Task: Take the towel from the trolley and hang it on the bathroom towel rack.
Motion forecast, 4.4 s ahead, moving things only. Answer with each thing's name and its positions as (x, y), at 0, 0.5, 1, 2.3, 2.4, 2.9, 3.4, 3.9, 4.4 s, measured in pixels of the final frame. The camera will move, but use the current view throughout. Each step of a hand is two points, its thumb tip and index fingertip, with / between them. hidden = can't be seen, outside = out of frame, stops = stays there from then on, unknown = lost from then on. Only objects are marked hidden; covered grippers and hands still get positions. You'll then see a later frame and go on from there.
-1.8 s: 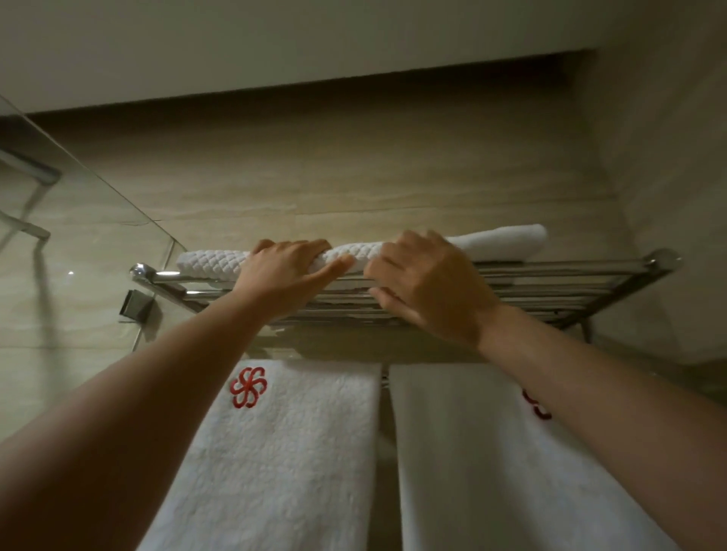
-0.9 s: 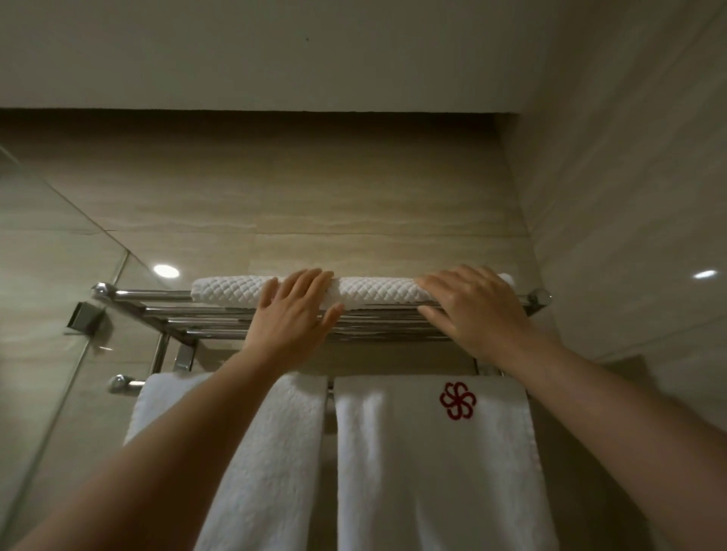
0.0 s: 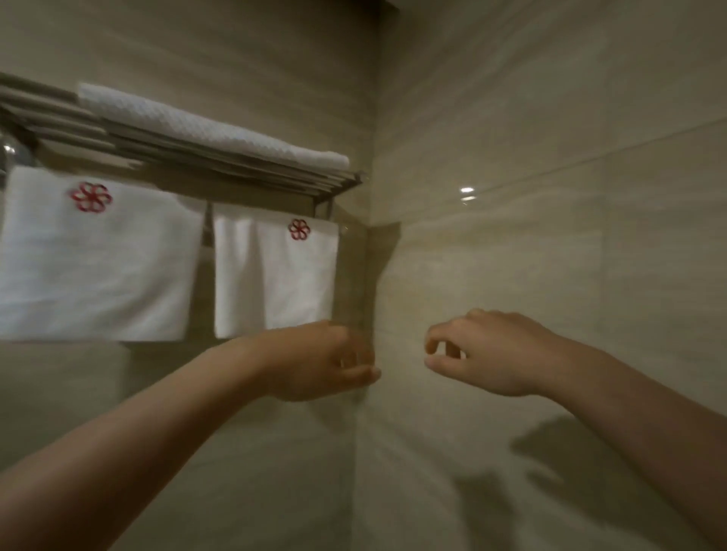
left hand: (386, 367)/(376, 371) outside unknown
right hand: (417, 350)/(419, 347) outside unknown

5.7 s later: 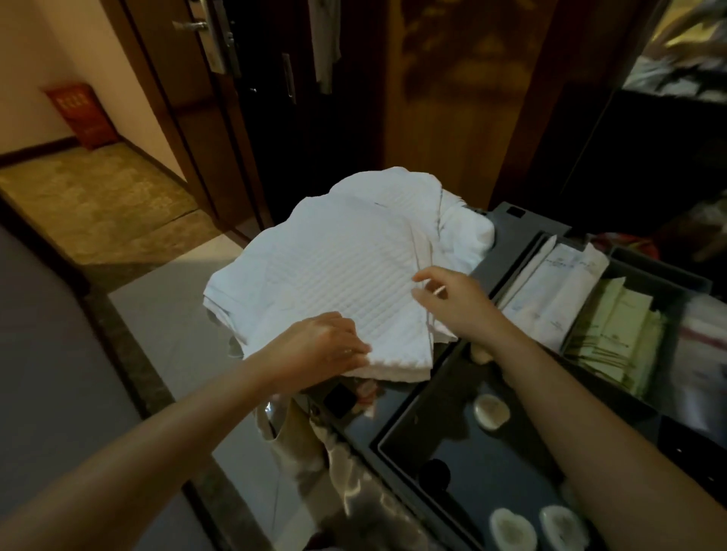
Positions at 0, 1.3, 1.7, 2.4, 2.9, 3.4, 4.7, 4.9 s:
white quilted towel: (358, 284) (353, 286) (343, 236) (328, 264) (318, 254) (278, 248) hidden hidden
left hand: (371, 358)/(371, 351) (293, 214)/(300, 227) (261, 190)/(283, 192) (259, 207)/(291, 225) (237, 207)/(265, 206) (179, 221)/(214, 212) unknown
right hand: (411, 287)/(409, 281) (412, 245)/(418, 244) (397, 164)/(406, 151) (365, 255)/(378, 234) (366, 253)/(372, 236) (371, 231)/(353, 252) outside unknown

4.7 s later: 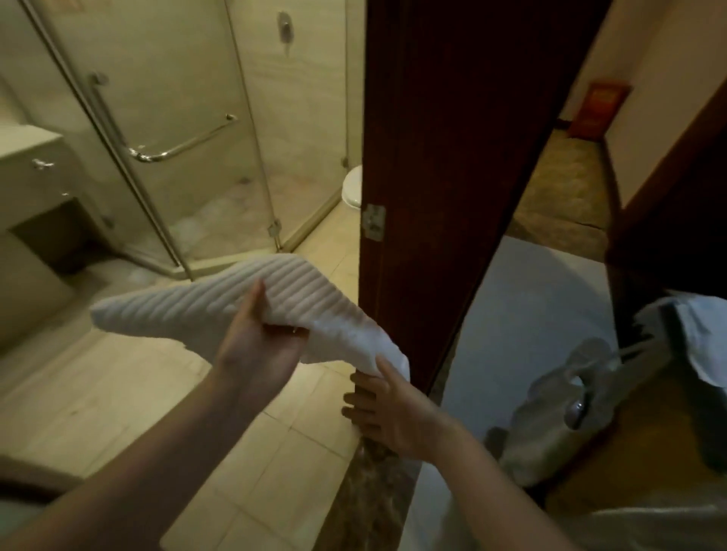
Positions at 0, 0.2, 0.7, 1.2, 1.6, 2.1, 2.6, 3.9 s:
white quilted towel: (273, 298) (211, 271) (147, 210) (182, 140) (233, 99) (262, 56) outside outside
left hand: (263, 279)/(297, 282) (189, 249)/(230, 248) (126, 189)/(164, 196) (136, 134)/(153, 139) (209, 84)/(220, 91) (241, 40)/(246, 43) outside outside
right hand: (372, 357)/(347, 376) (319, 294)/(299, 310) (231, 222)/(223, 234) (240, 124)/(238, 130) (282, 92)/(275, 100) (301, 55)/(299, 70) outside outside

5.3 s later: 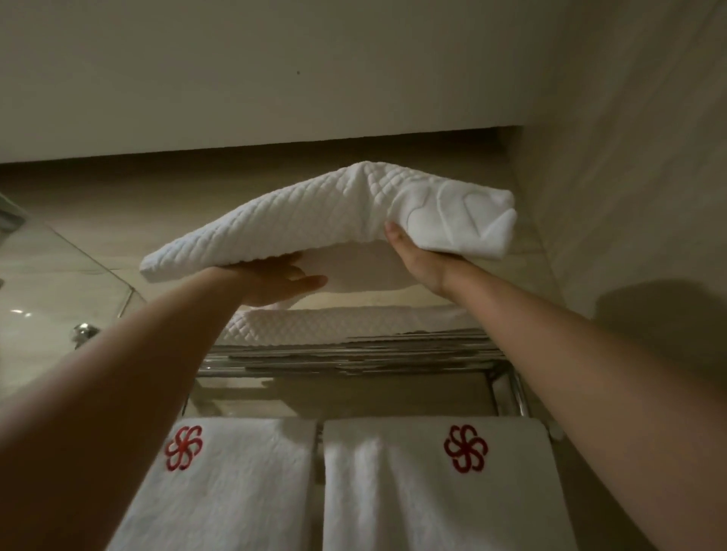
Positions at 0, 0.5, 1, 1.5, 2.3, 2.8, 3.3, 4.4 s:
white quilted towel: (346, 216) (331, 284) (329, 284) (321, 282) (328, 288) (328, 293) (332, 295) (332, 299)
right hand: (380, 216)/(398, 200) (379, 281)/(412, 274) (383, 273)/(411, 273) (391, 237)/(406, 272) (387, 282)/(415, 299) (377, 322)/(400, 299) (388, 295)/(409, 306) (390, 297)/(404, 296)

